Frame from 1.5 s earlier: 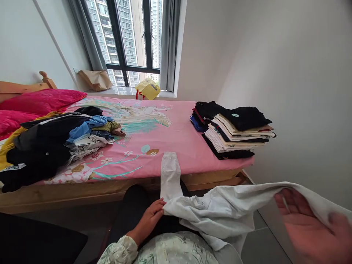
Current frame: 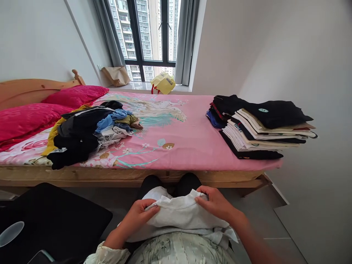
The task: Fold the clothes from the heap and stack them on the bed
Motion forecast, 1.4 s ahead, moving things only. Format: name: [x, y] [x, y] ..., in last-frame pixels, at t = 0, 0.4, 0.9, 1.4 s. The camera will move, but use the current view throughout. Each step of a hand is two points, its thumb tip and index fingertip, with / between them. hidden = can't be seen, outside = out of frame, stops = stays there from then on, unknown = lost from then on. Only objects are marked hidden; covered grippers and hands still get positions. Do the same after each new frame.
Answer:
light grey long-sleeved shirt: [177, 213] [179, 213] [183, 210] [186, 218]
left hand: [159, 206]/[153, 216] [164, 205]/[162, 210] [171, 229]/[171, 221] [173, 249]/[179, 239]
right hand: [199, 197]/[199, 199] [201, 197]/[202, 201] [205, 217]/[204, 215] [211, 243]/[210, 250]

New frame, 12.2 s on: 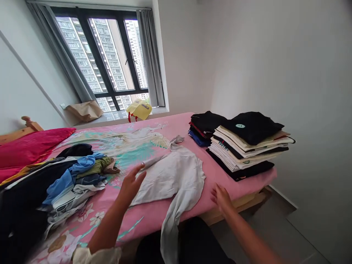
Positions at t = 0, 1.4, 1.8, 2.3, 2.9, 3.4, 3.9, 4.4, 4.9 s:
light grey long-sleeved shirt: [172, 175] [166, 183] [168, 196] [168, 191] [166, 191] [165, 190] [165, 187] [169, 187] [162, 183]
left hand: [146, 172]/[144, 166] [124, 217]/[122, 214] [128, 250]/[129, 247] [150, 215]/[150, 203] [135, 175]/[137, 172] [137, 171]/[136, 172] [138, 169]/[138, 166] [148, 177]/[146, 172] [194, 176]/[193, 169]

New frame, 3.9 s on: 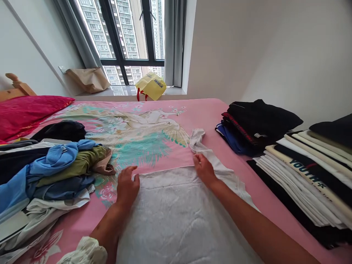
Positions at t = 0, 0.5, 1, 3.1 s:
light grey long-sleeved shirt: [181, 216] [189, 218] [178, 209] [192, 231]
left hand: [141, 177]/[141, 170] [156, 193]/[152, 181] [242, 217]/[237, 198] outside
right hand: [193, 160]/[191, 161] [245, 176]/[243, 171] [273, 220]/[278, 234] outside

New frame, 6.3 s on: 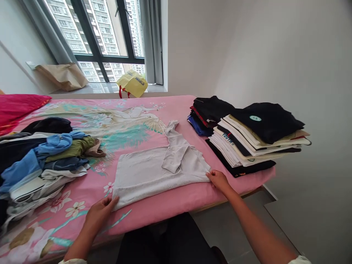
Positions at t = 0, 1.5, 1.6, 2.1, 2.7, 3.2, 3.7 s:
right hand: [207, 172]/[210, 178] [170, 194]/[166, 184] [172, 202]/[170, 185] [200, 184]/[201, 175] [210, 170]/[211, 173] [211, 170]/[212, 171] [197, 185]/[198, 173]

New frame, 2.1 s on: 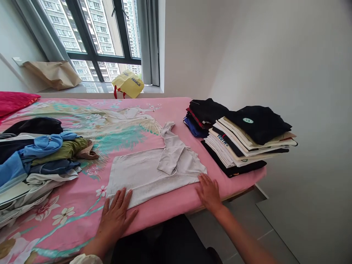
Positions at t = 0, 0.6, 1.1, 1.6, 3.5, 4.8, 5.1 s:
light grey long-sleeved shirt: [154, 174] [151, 174] [151, 175] [153, 173] [164, 167] [158, 173] [158, 174]
left hand: [137, 207]/[134, 190] [190, 200]/[192, 184] [191, 188]/[194, 179] [165, 199]/[163, 182] [131, 178]/[132, 172] [121, 188]/[121, 190] [123, 189]/[122, 191]
right hand: [195, 185]/[196, 176] [205, 171]/[206, 174] [206, 171]/[206, 172] [193, 186]/[193, 174] unknown

